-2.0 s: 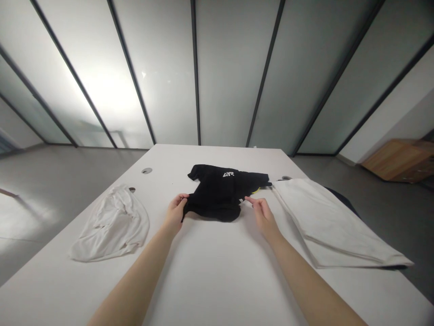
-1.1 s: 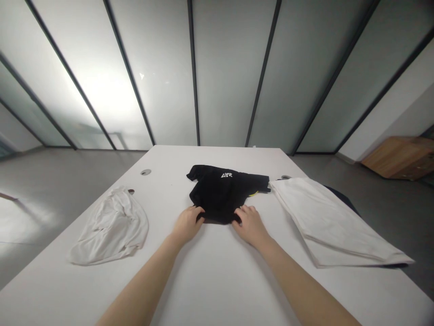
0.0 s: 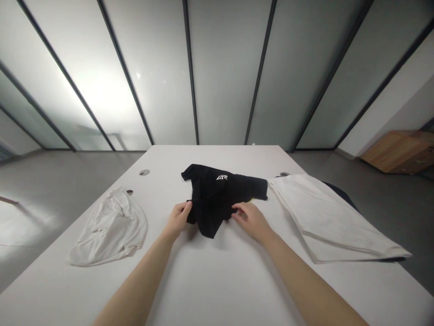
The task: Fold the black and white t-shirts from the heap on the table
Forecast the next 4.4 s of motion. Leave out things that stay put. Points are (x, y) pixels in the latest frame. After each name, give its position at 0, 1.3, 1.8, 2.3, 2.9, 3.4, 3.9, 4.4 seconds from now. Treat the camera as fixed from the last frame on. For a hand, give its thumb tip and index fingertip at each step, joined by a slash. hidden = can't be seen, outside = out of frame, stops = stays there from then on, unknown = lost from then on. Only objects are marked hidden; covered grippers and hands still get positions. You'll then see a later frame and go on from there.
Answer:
black t-shirt with white LIFE print: (217, 197) (217, 212) (218, 221) (218, 216) (218, 197) (218, 183) (217, 183) (218, 193)
left hand: (194, 202)/(191, 216) (163, 199)/(167, 191) (187, 209)/(190, 208) (202, 223)/(201, 208) (207, 201)/(202, 191) (203, 185)/(199, 177) (187, 199)/(186, 194) (172, 220)/(171, 224)
right hand: (232, 217)/(230, 209) (263, 212)/(262, 225) (234, 218)/(235, 214) (234, 213)/(239, 199) (235, 191)/(238, 180) (225, 204)/(231, 198) (255, 197)/(248, 194) (274, 214)/(263, 210)

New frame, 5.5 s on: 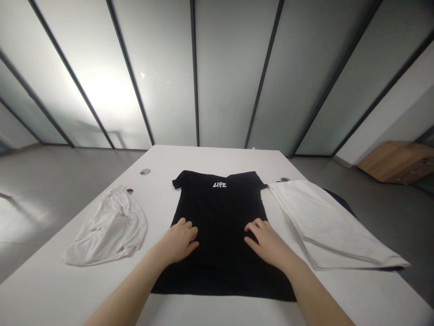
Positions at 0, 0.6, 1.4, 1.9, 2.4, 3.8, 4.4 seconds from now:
black t-shirt with white LIFE print: (220, 231) (220, 239) (224, 252) (222, 249) (221, 256) (221, 254) (222, 243)
left hand: (196, 245)/(192, 244) (209, 202)/(209, 196) (209, 249)/(207, 228) (200, 191)/(202, 184) (199, 201)/(196, 197) (200, 203)/(198, 207) (192, 174)/(194, 174)
right hand: (248, 238)/(245, 235) (233, 206)/(235, 197) (247, 237)/(251, 225) (250, 195)/(241, 187) (244, 205)/(243, 201) (238, 209)/(238, 198) (258, 178)/(256, 177)

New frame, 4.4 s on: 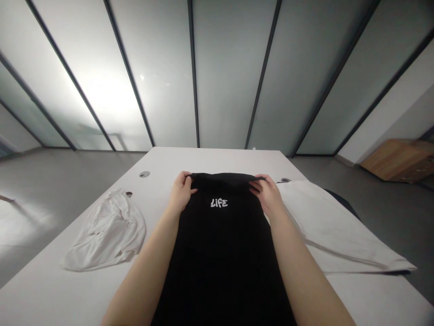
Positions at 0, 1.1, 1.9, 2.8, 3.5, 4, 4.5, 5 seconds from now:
left hand: (190, 176)/(193, 176) (208, 204)/(205, 195) (173, 193)/(173, 194) (201, 200)/(200, 194) (205, 220)/(198, 206) (206, 196)/(200, 187) (185, 193)/(179, 187) (202, 194)/(196, 186)
right hand: (257, 180)/(255, 179) (224, 207)/(225, 197) (261, 199)/(261, 196) (230, 201)/(230, 196) (223, 219)/(230, 206) (217, 197)/(220, 188) (250, 190)/(249, 186) (225, 196)/(230, 187)

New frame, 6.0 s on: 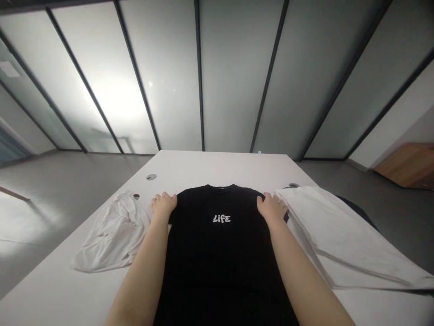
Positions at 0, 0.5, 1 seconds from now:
left hand: (175, 196)/(165, 197) (175, 203)/(167, 206) (173, 204)/(168, 203)
right hand: (260, 196)/(265, 194) (220, 211)/(223, 201) (219, 209)/(223, 198)

